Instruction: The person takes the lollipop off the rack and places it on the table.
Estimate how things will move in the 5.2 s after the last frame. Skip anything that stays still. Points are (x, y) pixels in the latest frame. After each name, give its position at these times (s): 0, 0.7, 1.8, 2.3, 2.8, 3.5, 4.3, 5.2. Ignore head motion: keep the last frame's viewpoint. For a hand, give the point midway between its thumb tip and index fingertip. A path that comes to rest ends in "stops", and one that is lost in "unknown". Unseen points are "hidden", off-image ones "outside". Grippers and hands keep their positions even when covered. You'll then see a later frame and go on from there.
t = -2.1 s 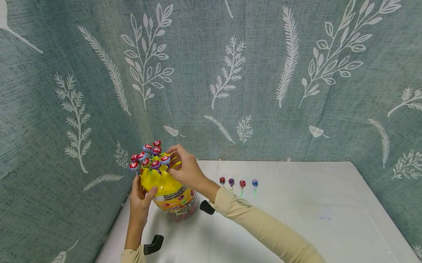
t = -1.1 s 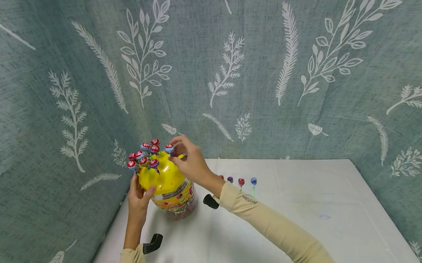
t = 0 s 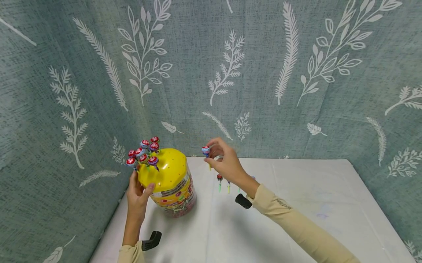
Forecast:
blue lollipop: (206, 151) (228, 157) (260, 171) (262, 177) (263, 182) hidden hidden (265, 181)
right hand: (201, 152) (223, 158) (254, 172) (256, 178) (257, 182) (249, 171) (219, 159) (177, 158)

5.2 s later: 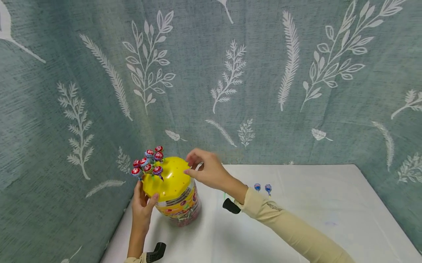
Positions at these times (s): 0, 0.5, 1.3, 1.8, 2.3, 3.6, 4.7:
purple lollipop: (158, 171) (158, 171) (158, 169) (162, 160) (179, 162) (236, 163) (269, 175)
right hand: (181, 167) (158, 172) (155, 170) (159, 162) (175, 162) (230, 165) (261, 177)

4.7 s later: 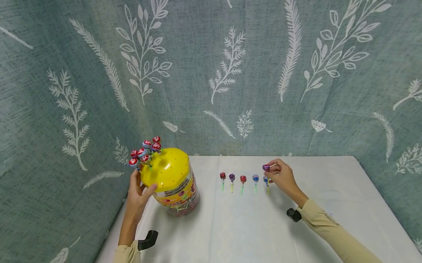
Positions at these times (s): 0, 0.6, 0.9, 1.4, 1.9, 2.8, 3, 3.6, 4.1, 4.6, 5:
purple lollipop: (266, 168) (275, 174) (275, 176) (272, 181) stops
right hand: (259, 169) (270, 175) (271, 177) (270, 174) (256, 165) (220, 155) (211, 154) (184, 148) (159, 149) (147, 151) (148, 151)

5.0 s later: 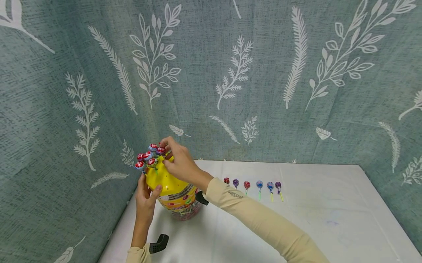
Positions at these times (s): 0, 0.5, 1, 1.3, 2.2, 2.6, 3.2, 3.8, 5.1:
purple lollipop: (161, 151) (162, 148) (165, 140) (174, 141) (199, 159) (208, 169) (218, 181) (224, 191) (227, 207)
right hand: (156, 153) (157, 150) (162, 142) (170, 143) (195, 162) (203, 171) (213, 182) (218, 192) (222, 204)

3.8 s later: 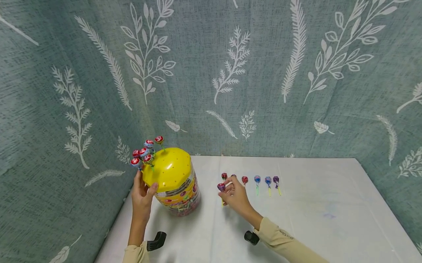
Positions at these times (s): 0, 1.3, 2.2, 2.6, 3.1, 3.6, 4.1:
purple lollipop: (222, 187) (225, 203) stops
right hand: (215, 189) (219, 201) (207, 172) (194, 161) (172, 148) (156, 142) (159, 135)

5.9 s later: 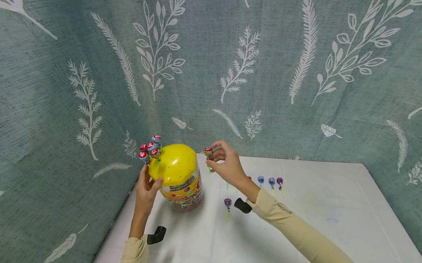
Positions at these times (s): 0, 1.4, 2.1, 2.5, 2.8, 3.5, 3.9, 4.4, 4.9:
green and red lollipop: (208, 152) (236, 187) (239, 202) (238, 203) (237, 203) (231, 207) stops
right hand: (203, 155) (229, 189) (232, 203) (231, 204) (231, 200) (215, 176) (203, 168) (188, 162) (170, 158)

